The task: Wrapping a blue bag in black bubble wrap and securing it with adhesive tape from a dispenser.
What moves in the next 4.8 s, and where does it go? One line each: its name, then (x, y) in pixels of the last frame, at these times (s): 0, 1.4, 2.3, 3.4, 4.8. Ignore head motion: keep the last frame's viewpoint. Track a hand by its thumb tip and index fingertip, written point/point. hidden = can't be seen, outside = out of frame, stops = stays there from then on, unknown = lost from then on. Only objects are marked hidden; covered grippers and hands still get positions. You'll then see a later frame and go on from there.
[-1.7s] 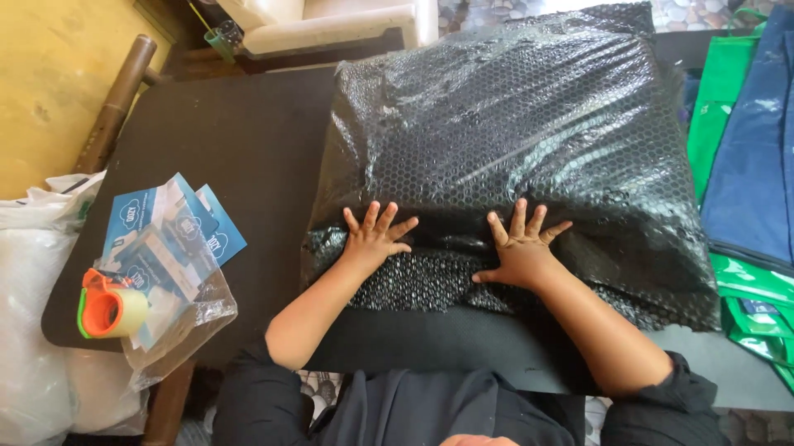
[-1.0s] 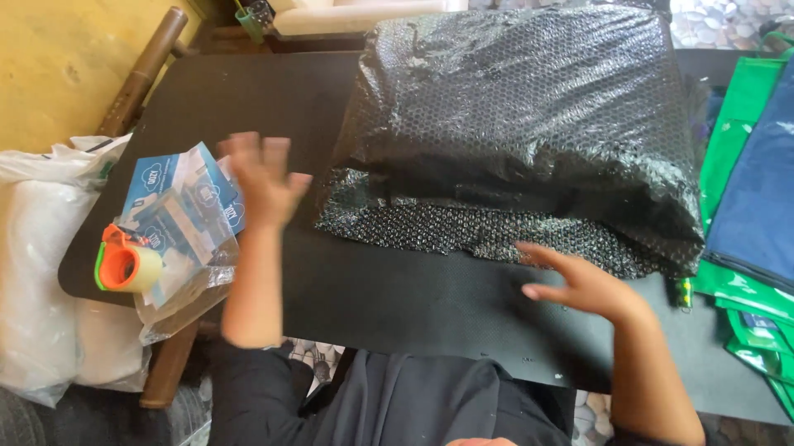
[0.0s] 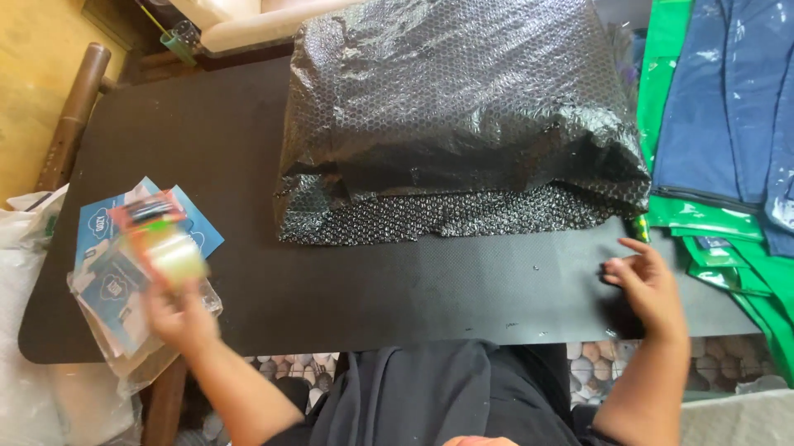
orange tape dispenser with tape roll: (161, 242) (494, 251) (493, 265) (499, 264) (501, 277)
left hand: (189, 277)/(166, 272) (478, 291)/(482, 249) (475, 307)/(481, 260) (483, 297)/(477, 280) (476, 305)/(466, 286)
right hand: (613, 263)/(617, 243) (536, 249)/(523, 229) (528, 237)/(530, 234) (545, 245)/(549, 249) (537, 284)/(551, 291)

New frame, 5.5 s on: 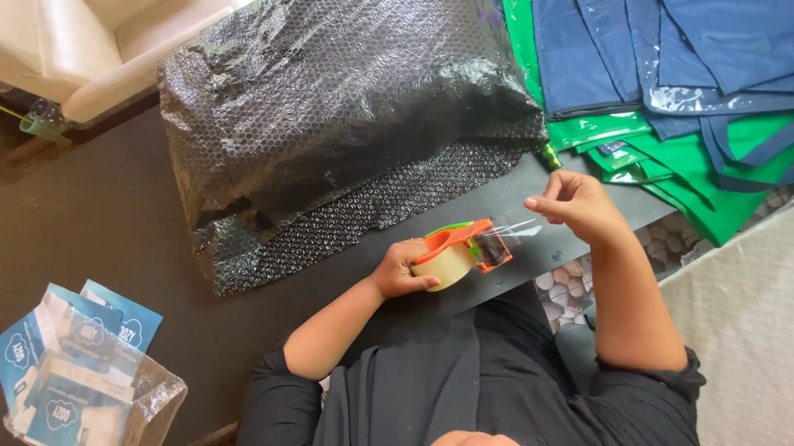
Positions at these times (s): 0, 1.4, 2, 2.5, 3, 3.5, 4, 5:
blue bag wrapped in black bubble wrap: (347, 124) (347, 124) (347, 124) (339, 110) (395, 171) (401, 174) (410, 159) (410, 183)
orange tape dispenser with tape roll: (457, 254) (277, 250) (165, 312) (154, 325) stops
strip of clear adhesive tape: (516, 228) hidden (480, 135) outside (521, 53) (476, 149) (471, 183) (449, 178)
left hand: (438, 283)/(428, 273) (278, 302)/(250, 277) (175, 297)/(163, 328) (202, 180)/(182, 173) (269, 321)/(235, 270) (210, 135)/(201, 124) (250, 121)/(241, 146) (272, 235)/(257, 205)
right hand: (530, 206)/(550, 209) (539, 229)/(545, 226) (506, 124)/(494, 127) (496, 51)/outside (566, 115)/(604, 65) (479, 182)/(469, 157) (450, 221)/(469, 178) (468, 189)/(451, 170)

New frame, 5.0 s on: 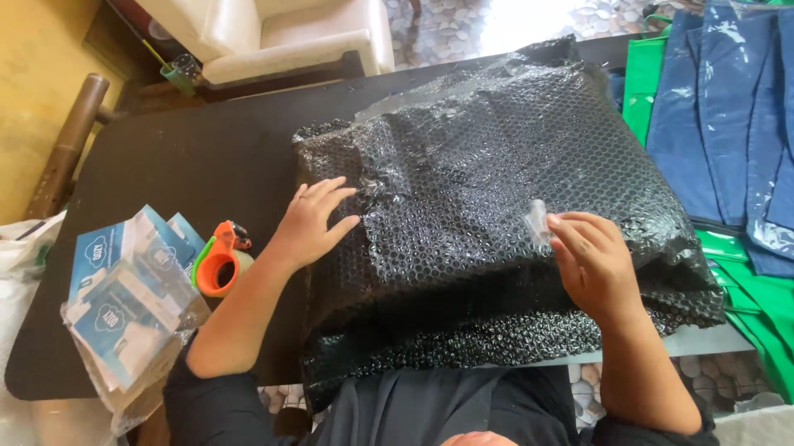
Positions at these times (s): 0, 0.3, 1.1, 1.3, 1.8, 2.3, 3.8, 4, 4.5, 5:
strip of clear adhesive tape: (538, 224) (480, 218) (455, 245) (428, 260) (433, 257) (442, 244) (412, 235) (415, 235) (402, 250) (359, 229)
left hand: (359, 221)/(355, 192) (447, 293)/(414, 178) (442, 272)/(457, 220) (401, 265)/(435, 250) (361, 253)/(367, 224) (366, 267)/(369, 231) (369, 227)/(370, 199) (362, 234)/(363, 201) (359, 240)/(358, 203) (361, 239)/(354, 209)
right hand: (552, 240)/(545, 217) (488, 249)/(488, 219) (474, 261)/(475, 235) (451, 273)/(451, 255) (437, 263)/(441, 247) (429, 267)/(446, 228) (418, 265)/(414, 225) (419, 264)/(414, 223) (424, 264)/(395, 239) (352, 258)/(362, 211)

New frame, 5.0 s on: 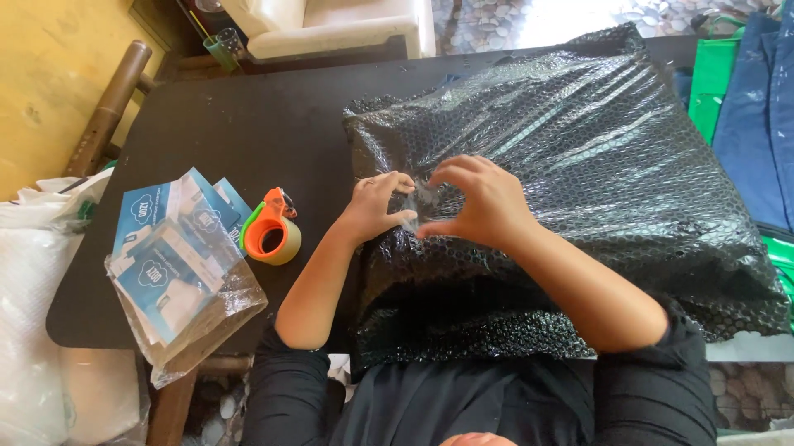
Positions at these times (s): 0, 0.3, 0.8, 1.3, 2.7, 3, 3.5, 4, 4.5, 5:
blue bag wrapped in black bubble wrap: (548, 201) (546, 199) (542, 199) (547, 198) (558, 197) (566, 195) (573, 205) (577, 207) (551, 189) (545, 160)
strip of clear adhesive tape: (418, 206) (409, 190) (403, 195) (407, 196) (453, 198) stops
left hand: (414, 217)/(410, 188) (415, 219)/(406, 186) (414, 217)/(405, 186) (412, 219)/(410, 188) (417, 213)/(427, 188) (415, 215)/(421, 201) (424, 233)/(421, 202) (420, 303)/(417, 257) (399, 232)/(410, 210) (442, 247)/(418, 194)
right hand: (417, 231)/(431, 185) (410, 192)/(448, 184) (411, 204)/(453, 197) (408, 207)/(454, 187) (429, 243)/(430, 201) (431, 246)/(431, 197) (434, 247)/(442, 190) (599, 274)/(588, 272) (563, 266)/(568, 231) (563, 208)/(566, 185)

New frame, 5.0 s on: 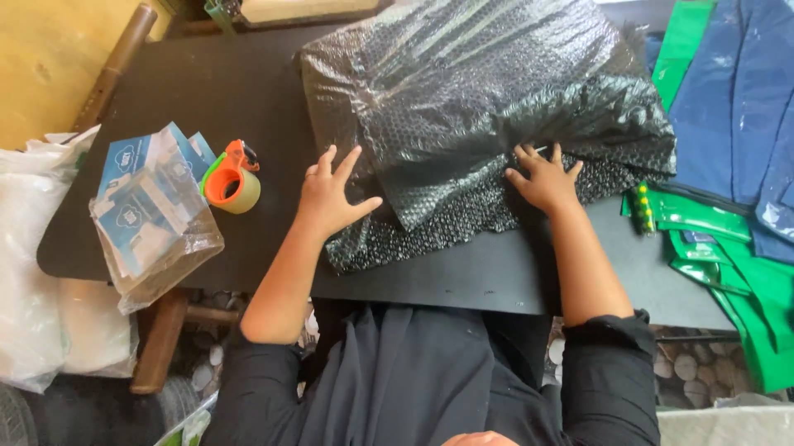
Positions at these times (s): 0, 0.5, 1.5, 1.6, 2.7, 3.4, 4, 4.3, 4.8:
blue bag wrapped in black bubble wrap: (478, 118) (468, 114) (469, 101) (481, 104) (491, 109) (442, 117) (448, 118) (445, 103) (443, 107)
left hand: (377, 201)/(355, 148) (348, 38)/(338, 21) (466, 266)/(478, 238) (503, 271)/(510, 226) (343, 52)/(331, 46) (309, 188)/(287, 185) (378, 210)/(363, 169) (368, 186)/(352, 145) (403, 210)/(403, 192)
right hand: (508, 172)/(517, 150) (375, 243)/(376, 188) (664, 135)/(713, 97) (611, 147)/(648, 112) (532, 209)/(590, 178) (620, 126)/(624, 91) (489, 84)/(528, 57) (520, 130)/(526, 112) (483, 210)/(491, 189)

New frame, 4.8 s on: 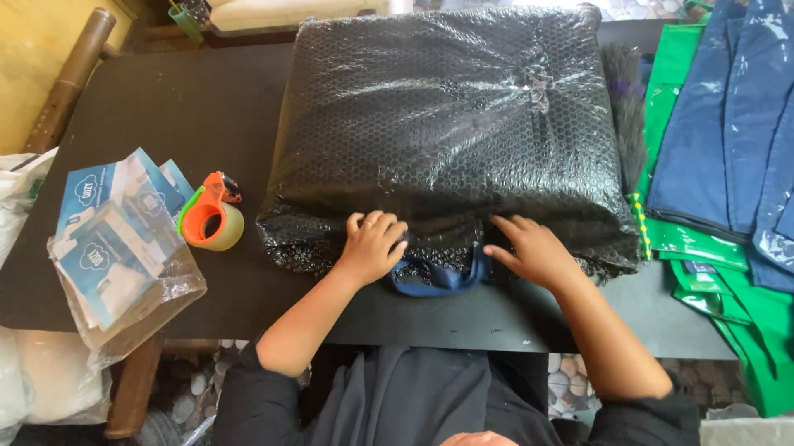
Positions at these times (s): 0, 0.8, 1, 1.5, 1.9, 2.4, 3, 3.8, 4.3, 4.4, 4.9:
blue bag wrapped in black bubble wrap: (447, 146) (438, 99) (437, 101) (445, 98) stops
orange tape dispenser with tape roll: (211, 216) (211, 216) (211, 216) (221, 214) (376, 198) (485, 202) (483, 207) (480, 204) stops
left hand: (401, 243)/(400, 224) (391, 190)/(391, 175) (274, 183)/(248, 159) (247, 233)/(189, 210) (395, 237)/(363, 188) (494, 241)/(457, 180) (486, 251)/(457, 188) (485, 249)/(456, 186) (485, 251)/(451, 190) (485, 250)/(460, 206) (483, 244)/(469, 239)
right hand: (487, 246)/(493, 223) (463, 195)/(475, 167) (478, 215)/(482, 188) (486, 217)/(485, 191) (498, 194)/(494, 169) (509, 178)/(493, 168) (492, 189)/(491, 176) (500, 187)/(508, 178) (503, 182)/(510, 181) (506, 177)/(513, 177) (510, 179)/(518, 181)

